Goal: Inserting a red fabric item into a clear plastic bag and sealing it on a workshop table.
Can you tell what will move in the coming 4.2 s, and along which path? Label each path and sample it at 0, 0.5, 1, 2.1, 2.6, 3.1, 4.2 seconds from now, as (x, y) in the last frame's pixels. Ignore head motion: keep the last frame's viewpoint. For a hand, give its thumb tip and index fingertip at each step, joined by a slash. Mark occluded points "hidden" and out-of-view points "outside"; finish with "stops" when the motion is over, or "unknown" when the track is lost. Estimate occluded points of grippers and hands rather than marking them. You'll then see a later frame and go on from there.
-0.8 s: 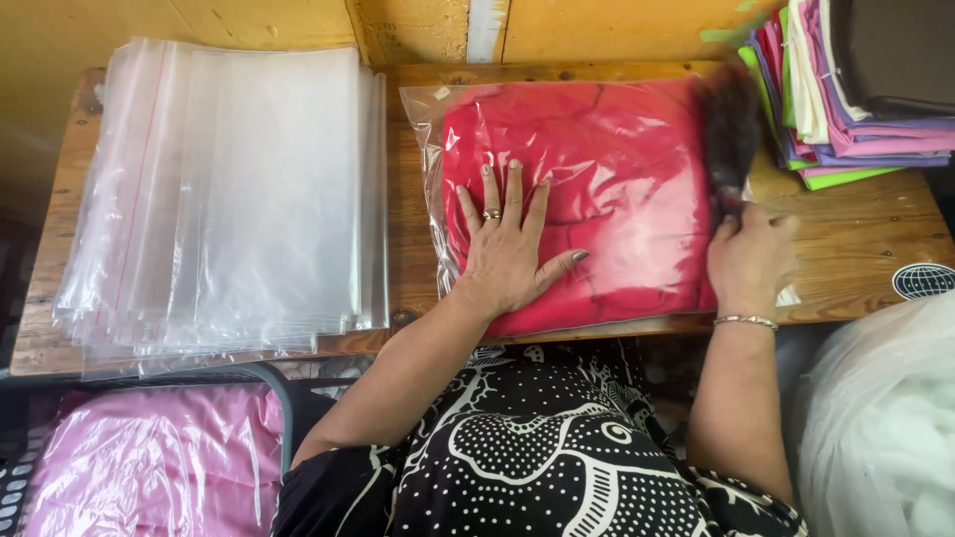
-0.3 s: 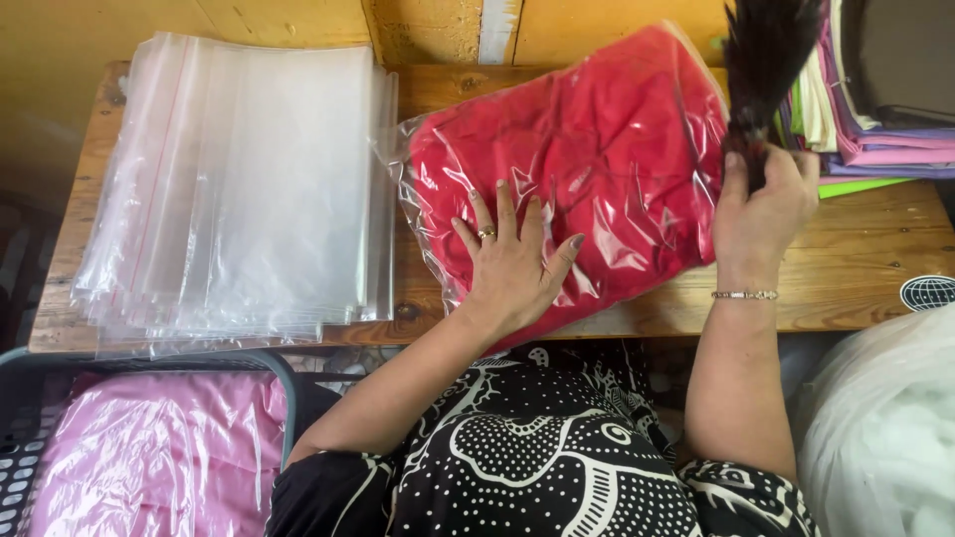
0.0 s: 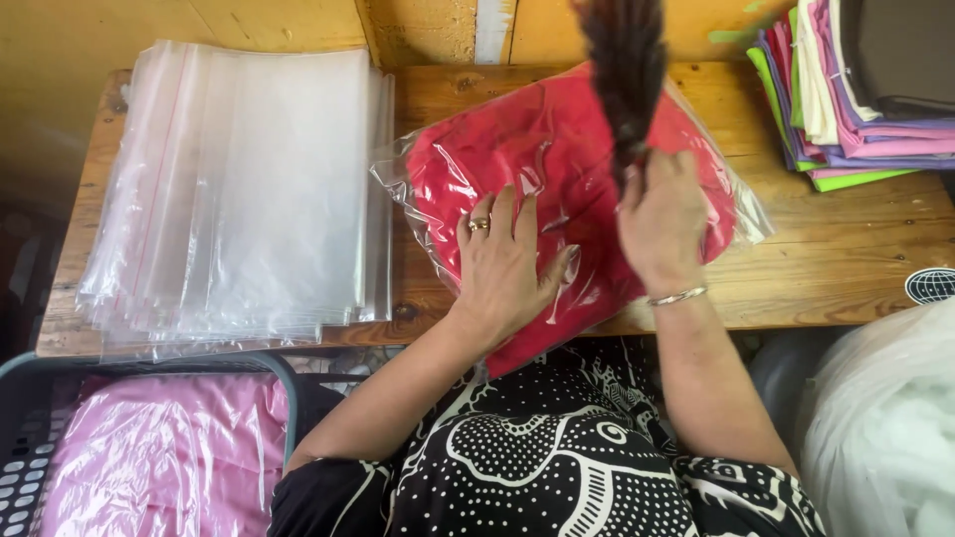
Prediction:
red fabric cushion in clear plastic bag: (567, 209) (565, 205) (573, 201) (564, 207) (578, 203) (570, 207) (587, 205)
dark feather duster: (630, 90) (753, 180) (620, 175) (725, 166) (581, 170) (724, 165) (595, 144)
left hand: (570, 254)/(528, 195) (549, 260)/(549, 199) (550, 260)/(542, 198) (567, 273)/(537, 192) (565, 272)/(529, 190) (562, 270)/(532, 192) (580, 292)/(550, 216)
right hand: (635, 175)/(645, 161) (742, 223)/(744, 219) (630, 252)/(638, 215) (715, 197)/(717, 194) (605, 247)/(608, 215) (707, 225)/(713, 218) (613, 204)/(620, 192)

